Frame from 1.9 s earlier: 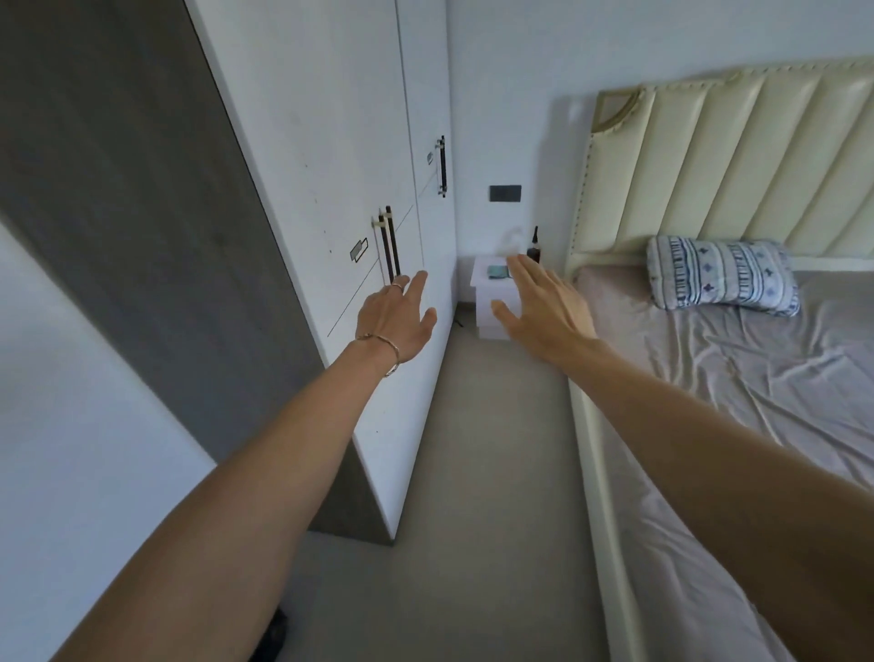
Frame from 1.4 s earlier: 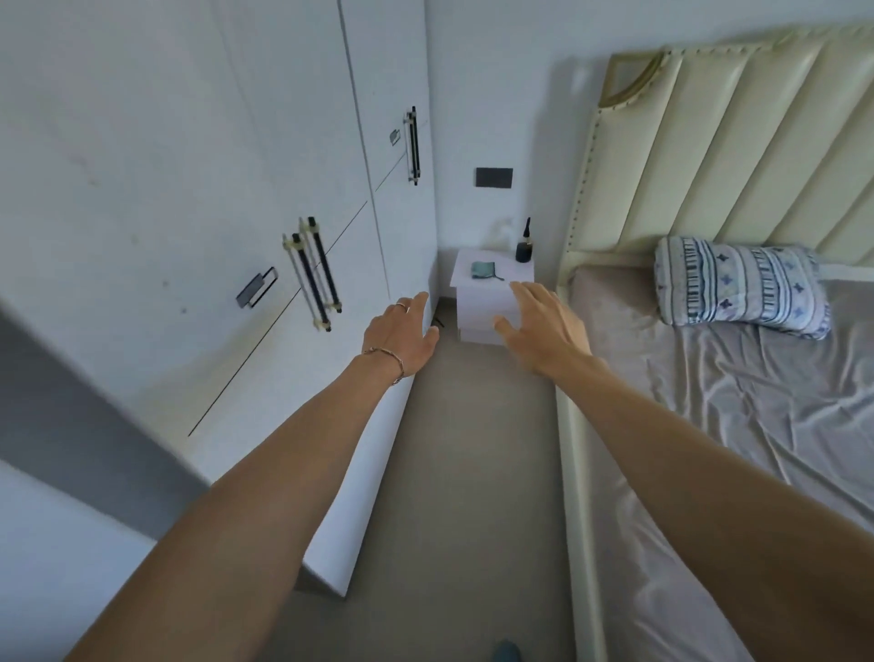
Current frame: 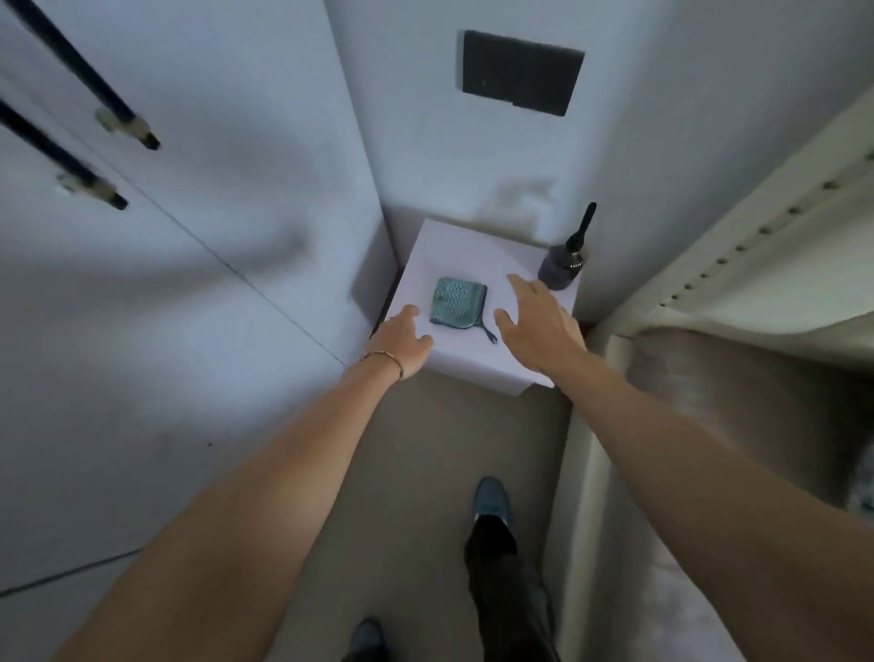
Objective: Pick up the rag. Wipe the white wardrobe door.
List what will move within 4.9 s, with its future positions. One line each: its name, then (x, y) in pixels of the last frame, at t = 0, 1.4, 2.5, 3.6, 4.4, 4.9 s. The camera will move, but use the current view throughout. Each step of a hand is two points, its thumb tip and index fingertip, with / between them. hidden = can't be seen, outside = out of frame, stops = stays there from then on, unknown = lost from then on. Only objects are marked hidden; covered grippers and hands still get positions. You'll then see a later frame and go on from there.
teal knitted rag: (459, 303) (373, 173) hidden hidden hidden hidden
left hand: (425, 339)/(416, 312) (338, 151)/(340, 141) unknown
right hand: (500, 307)/(512, 271) (383, 141)/(383, 134) unknown

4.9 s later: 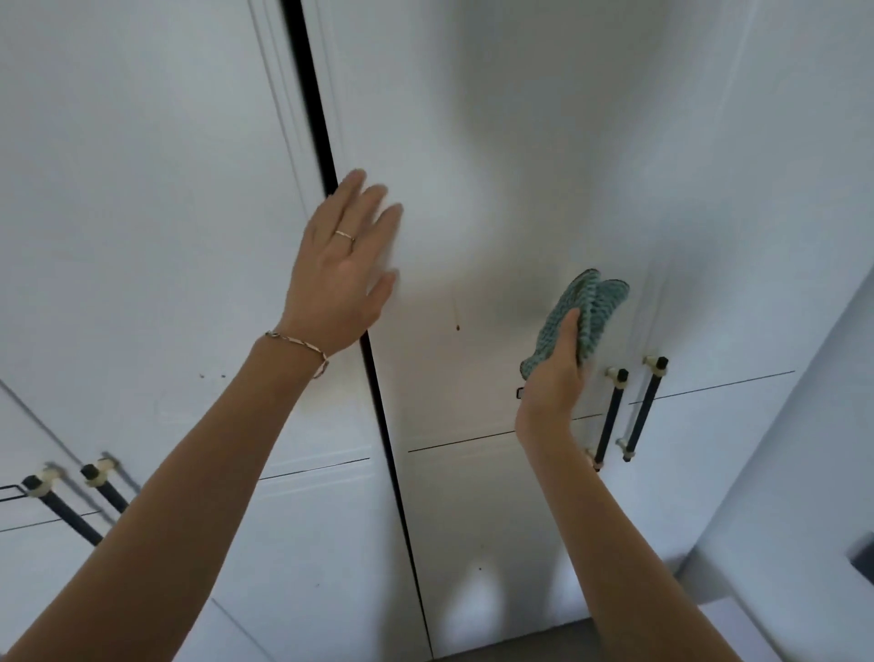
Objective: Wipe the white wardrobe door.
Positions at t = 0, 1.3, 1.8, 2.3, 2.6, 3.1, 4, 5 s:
teal knitted rag: (576, 322) (490, 274) (576, 212) (426, 334) (567, 230) (439, 335) (443, 340) (526, 318)
left hand: (387, 263)/(384, 206) (368, 220)/(382, 188) (372, 221)/(381, 193) (371, 220)/(380, 194) (373, 223)/(383, 193) (371, 223)/(381, 194) (372, 229)/(383, 195) (371, 236)/(385, 196)
right hand: (571, 308)/(579, 306) (446, 280)/(484, 243) (533, 216)/(596, 187) (402, 362)/(394, 317) (528, 239)/(587, 197) (404, 360)/(413, 312) (412, 356)/(431, 309) (490, 313)/(555, 294)

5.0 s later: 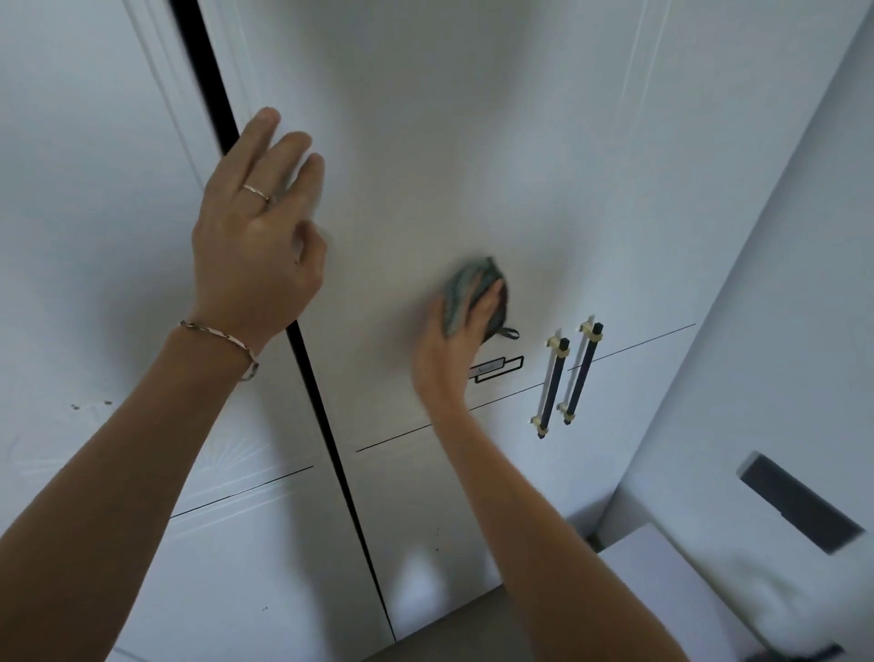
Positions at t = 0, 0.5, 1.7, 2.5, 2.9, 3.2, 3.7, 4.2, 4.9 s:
teal knitted rag: (475, 298) (479, 307) (396, 339) (391, 329) (435, 105) (562, 157) (379, 261) (429, 309) (541, 279)
right hand: (437, 295)/(502, 270) (437, 308)/(500, 280) (367, 366)/(370, 309) (361, 358)/(361, 303) (390, 143)/(408, 73) (518, 155)/(579, 150) (340, 291)/(350, 229) (388, 325)/(424, 275) (507, 266)/(558, 273)

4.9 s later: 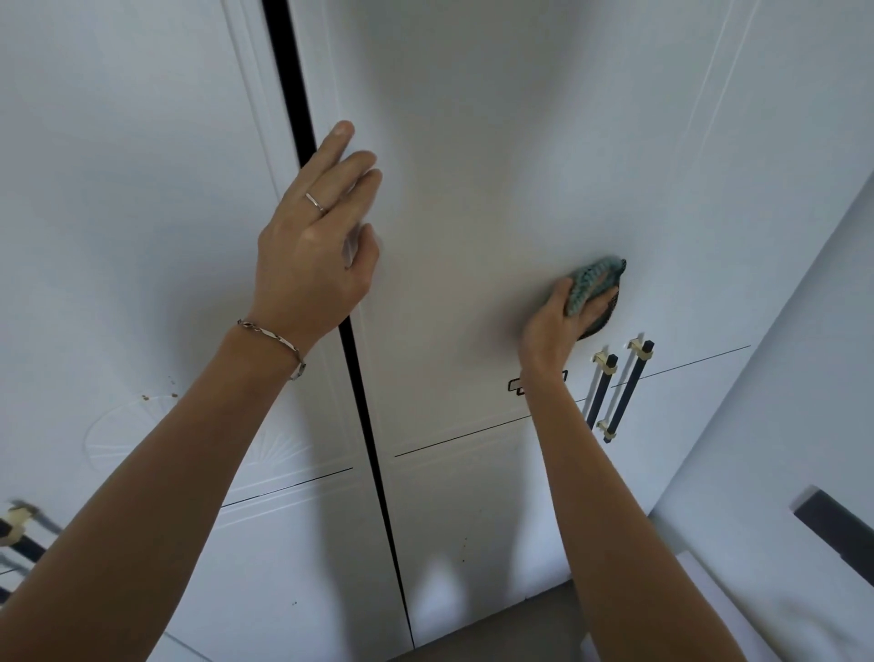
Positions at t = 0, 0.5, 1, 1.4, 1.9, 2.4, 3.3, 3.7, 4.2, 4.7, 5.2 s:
teal knitted rag: (594, 293) (439, 370) (490, 291) (426, 310) (423, 367) (476, 307) (554, 542) (528, 572) (503, 560) (482, 550) (466, 541)
left hand: (357, 218)/(373, 183) (357, 218)/(372, 182) (358, 219)/(374, 184) (356, 219)/(373, 184) (357, 231)/(376, 187) (360, 264)/(381, 238) (450, 458)/(464, 426) (448, 498)/(460, 476) unknown
right hand: (561, 279)/(612, 288) (393, 376)/(447, 342) (445, 296)/(503, 258) (396, 336)/(407, 283) (392, 378)/(406, 337) (479, 301)/(481, 295) (550, 535)/(558, 533) (525, 567)/(533, 567) unknown

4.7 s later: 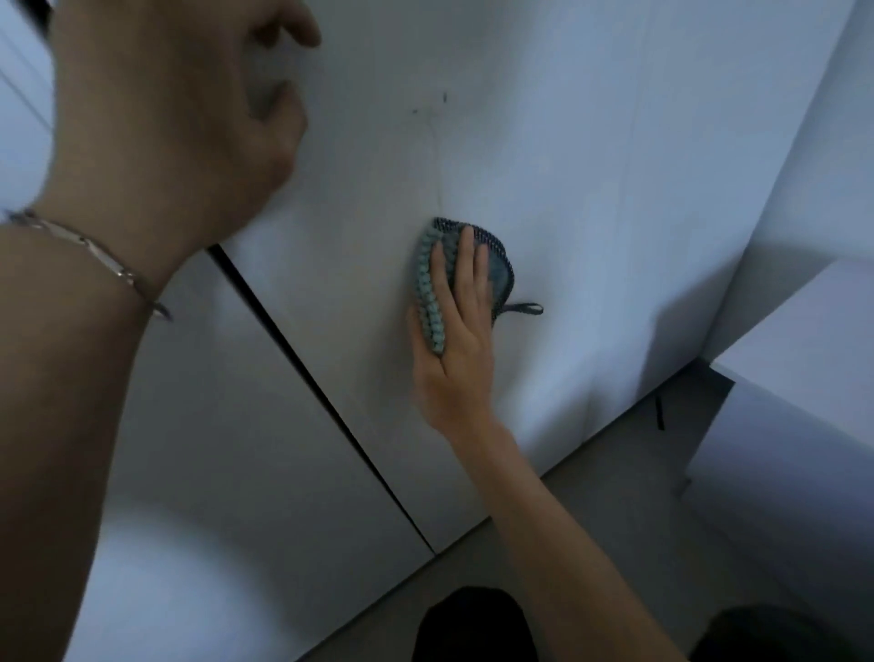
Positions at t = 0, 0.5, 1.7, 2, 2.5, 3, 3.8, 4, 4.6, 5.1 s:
teal knitted rag: (477, 166) (440, 234) (468, 261) (492, 368) (467, 389) (441, 268) (438, 176) (440, 285) (423, 180) (467, 307)

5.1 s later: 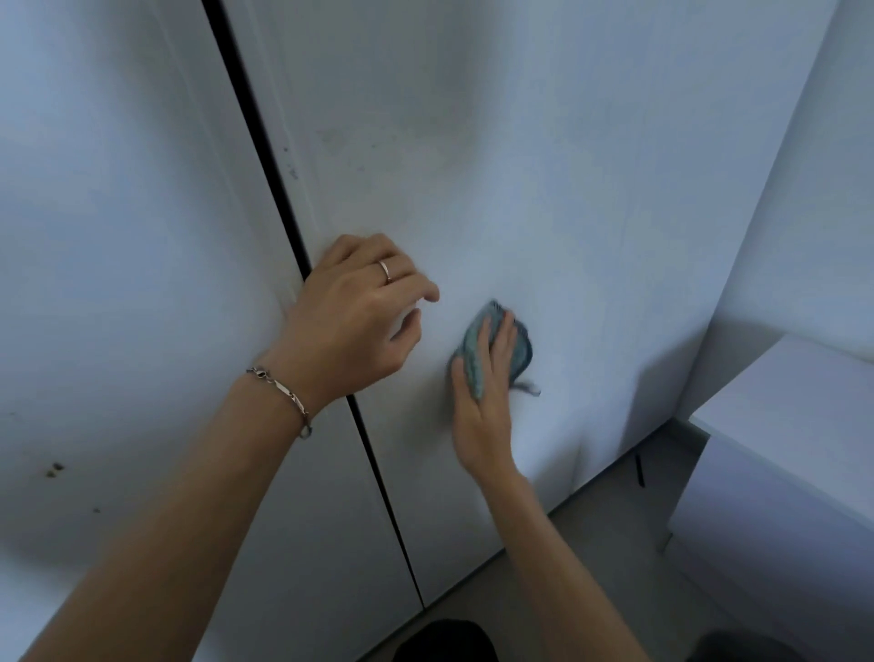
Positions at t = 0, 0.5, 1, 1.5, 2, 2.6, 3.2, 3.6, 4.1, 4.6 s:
teal knitted rag: (494, 349) (502, 393) (482, 381) (463, 320) (512, 400) (438, 430) (495, 321) (502, 400) (411, 383) (451, 290)
left hand: (409, 297)/(423, 296) (367, 282)/(365, 189) (366, 279)/(362, 186) (369, 279)/(364, 188) (370, 278)/(361, 189) (376, 278)/(364, 193) (376, 277)/(364, 192) (374, 278)/(364, 193) (366, 274)/(363, 192) (355, 266)/(359, 189)
right hand: (460, 355)/(497, 311) (473, 393)/(514, 361) (438, 384)/(488, 348) (418, 316)/(473, 276) (501, 364)/(542, 369) (400, 430)/(445, 398) (455, 317)/(510, 287) (483, 380)/(528, 360) (359, 403)/(381, 347) (407, 305)/(432, 246)

